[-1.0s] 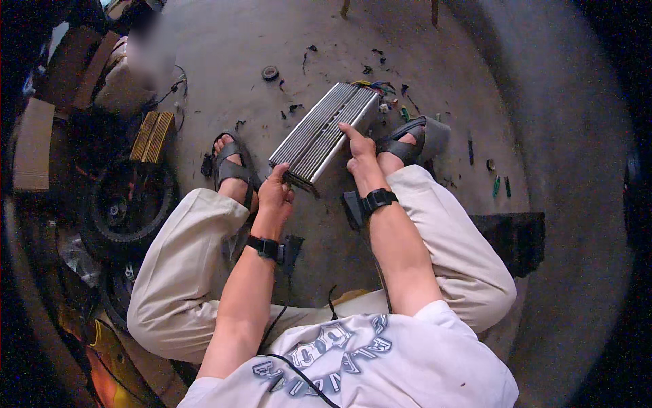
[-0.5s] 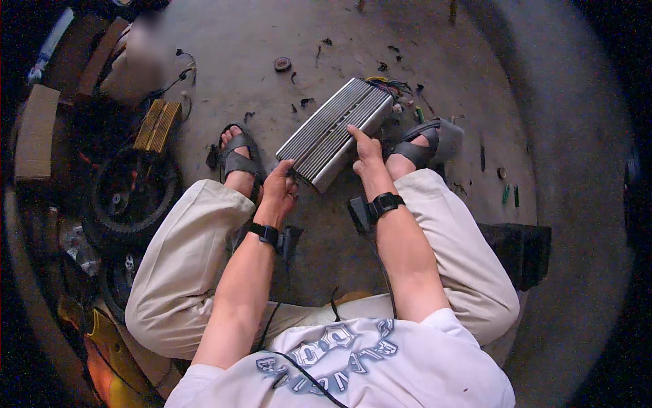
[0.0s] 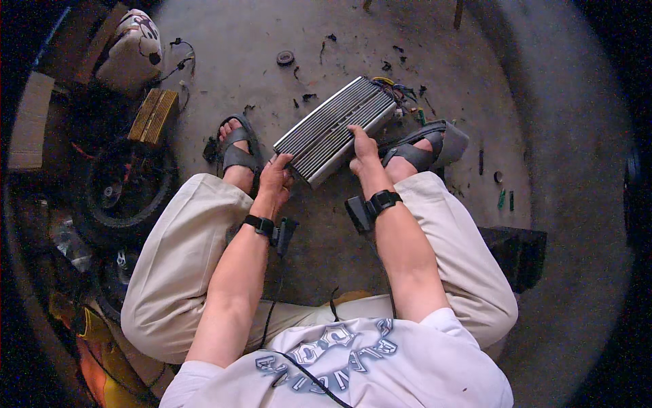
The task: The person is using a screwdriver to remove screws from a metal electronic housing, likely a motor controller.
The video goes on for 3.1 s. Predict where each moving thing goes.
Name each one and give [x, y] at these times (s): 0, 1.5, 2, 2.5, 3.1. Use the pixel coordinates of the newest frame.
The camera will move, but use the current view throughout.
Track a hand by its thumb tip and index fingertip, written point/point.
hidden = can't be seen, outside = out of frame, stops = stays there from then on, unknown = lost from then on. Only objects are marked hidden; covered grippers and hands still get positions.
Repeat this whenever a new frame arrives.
silver finned motor controller: [335, 130] [349, 119] stops
left hand: [290, 156]/[286, 155] [305, 137]/[311, 138] [306, 140]/[308, 140] [306, 146]/[306, 151] [274, 130]/[285, 140]
right hand: [349, 125]/[348, 133] [364, 116]/[360, 120] stops

